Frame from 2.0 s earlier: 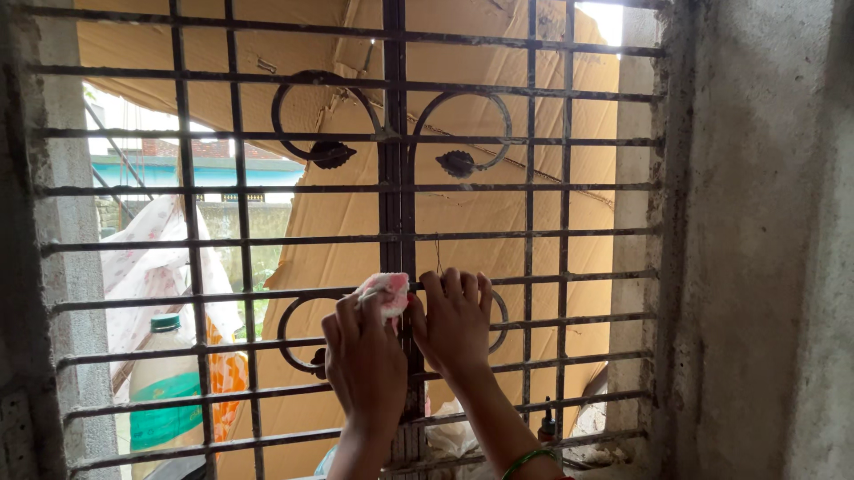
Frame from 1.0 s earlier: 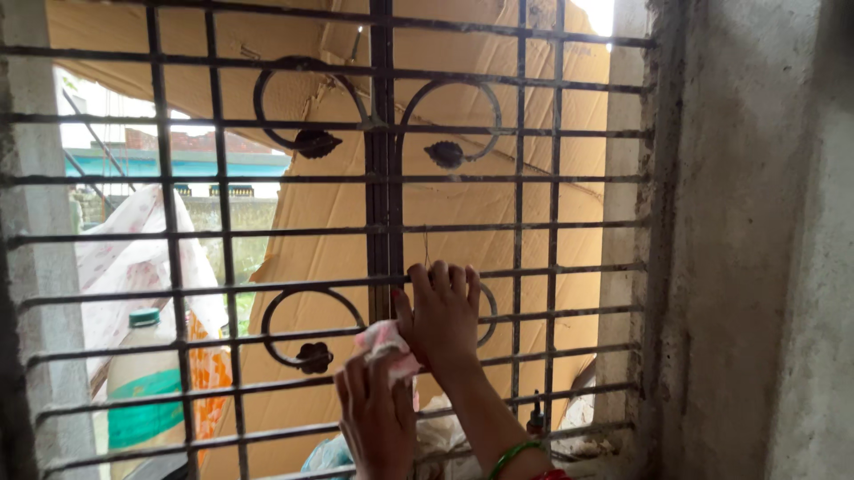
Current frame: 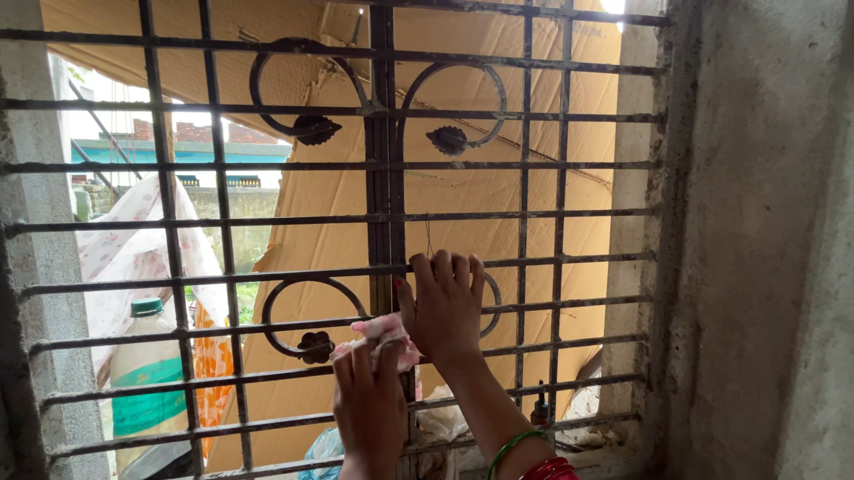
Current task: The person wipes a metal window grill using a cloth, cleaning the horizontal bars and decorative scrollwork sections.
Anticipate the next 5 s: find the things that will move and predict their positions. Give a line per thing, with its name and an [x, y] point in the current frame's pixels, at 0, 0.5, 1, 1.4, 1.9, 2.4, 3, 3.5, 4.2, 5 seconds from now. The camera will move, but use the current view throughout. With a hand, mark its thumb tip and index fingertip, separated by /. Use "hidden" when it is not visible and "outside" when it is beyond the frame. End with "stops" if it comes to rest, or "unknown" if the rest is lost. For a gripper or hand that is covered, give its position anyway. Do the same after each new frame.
pink and white cloth: [382, 339] [375, 293] [370, 263] [373, 288] [346, 293] [269, 290] [214, 290] [191, 293] [229, 330] [221, 311]
left hand: [394, 363]/[394, 337] [388, 322]/[387, 297] [380, 293]/[375, 270] [384, 329]/[383, 304] [350, 331]/[352, 304] [282, 320]/[275, 300] [236, 322]/[226, 299] [221, 331]/[204, 306] [247, 357]/[235, 337] [234, 344]/[223, 326]
right hand: [404, 280]/[420, 266] [404, 283]/[416, 265] [408, 290]/[415, 267] [406, 283]/[414, 266] [405, 280]/[416, 266] [406, 282]/[415, 268] [405, 281]/[415, 268] [405, 277]/[417, 264] [381, 292]/[417, 255] [272, 316]/[285, 270]

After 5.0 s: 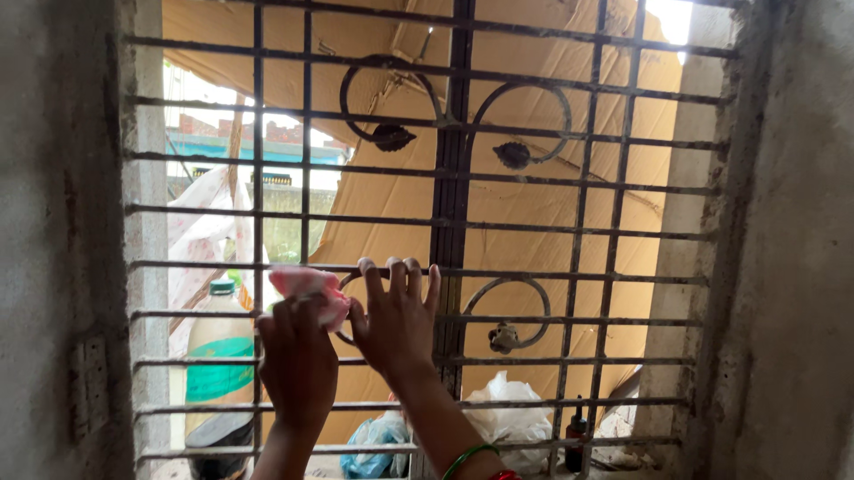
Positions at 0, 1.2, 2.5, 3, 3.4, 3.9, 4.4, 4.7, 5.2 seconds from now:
pink and white cloth: [311, 293] [377, 412] [361, 432] [319, 445] [314, 431] [351, 434] [363, 437] [311, 425] [314, 422]
left hand: [319, 323]/[313, 306] [394, 432]/[381, 413] [323, 446]/[317, 423] [306, 439]/[292, 413] [301, 435]/[293, 418] [299, 434]/[295, 420] stops
right hand: [354, 302]/[368, 262] [394, 452]/[395, 391] [365, 459]/[352, 438] [319, 479]/[307, 438] [333, 456]/[320, 448] [361, 461]/[351, 443] [373, 466]/[362, 451] [319, 457]/[303, 448] [305, 454]/[298, 435]

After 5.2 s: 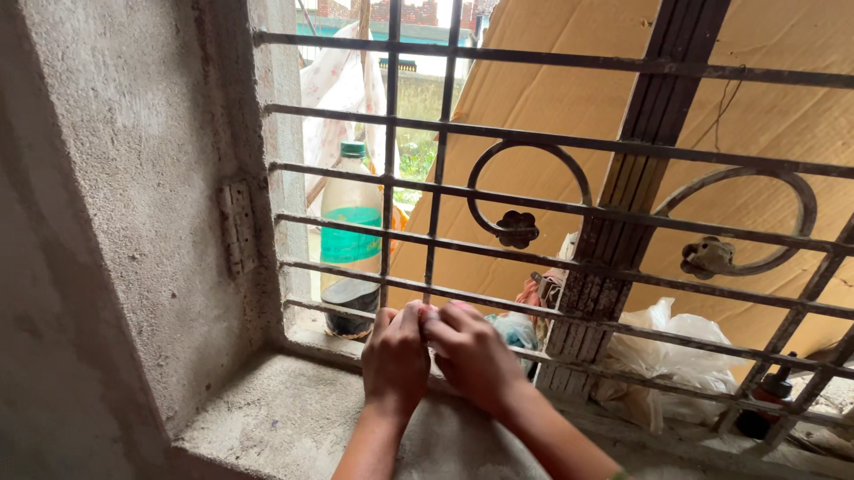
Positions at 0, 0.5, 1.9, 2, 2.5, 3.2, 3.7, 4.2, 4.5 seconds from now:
pink and white cloth: [443, 315] [473, 336] [435, 328] [433, 326] [410, 332] [390, 325] [336, 305] [307, 291] [329, 281]
left hand: [421, 319]/[424, 313] [417, 320]/[417, 312] [426, 333]/[422, 312] [423, 324]/[418, 303] [382, 321]/[356, 290] [357, 313]/[365, 309] [294, 300]/[294, 293] [318, 300]/[289, 270] [336, 299]/[331, 272]
right hand: [431, 344]/[426, 324] [482, 370]/[473, 349] [434, 365]/[428, 322] [429, 361]/[426, 321] [412, 359]/[400, 335] [391, 360]/[383, 332] [330, 341]/[316, 308] [318, 296]/[327, 281] [344, 283]/[330, 265]

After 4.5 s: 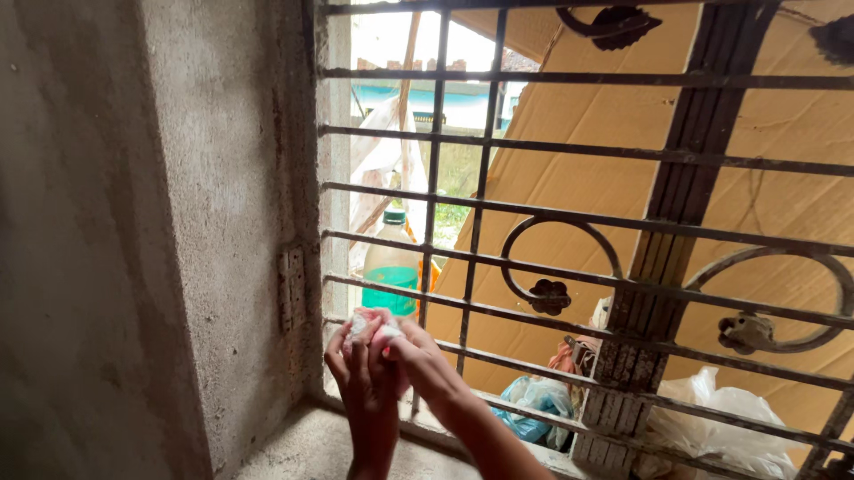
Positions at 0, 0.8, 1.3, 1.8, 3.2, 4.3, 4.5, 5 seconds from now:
pink and white cloth: [374, 333] [360, 334] [358, 335] [351, 334] [384, 340] [391, 340] [365, 340] [374, 352]
left hand: [380, 350]/[376, 324] [355, 325]/[349, 308] [364, 336]/[353, 320] [354, 332]/[344, 318] [416, 326]/[391, 320] [396, 370]/[390, 303] [386, 340]/[350, 304] [368, 363]/[368, 317]
right hand: [387, 336]/[375, 318] [437, 369]/[435, 341] [429, 366]/[434, 337] [430, 365]/[436, 338] [428, 368]/[434, 333] stops

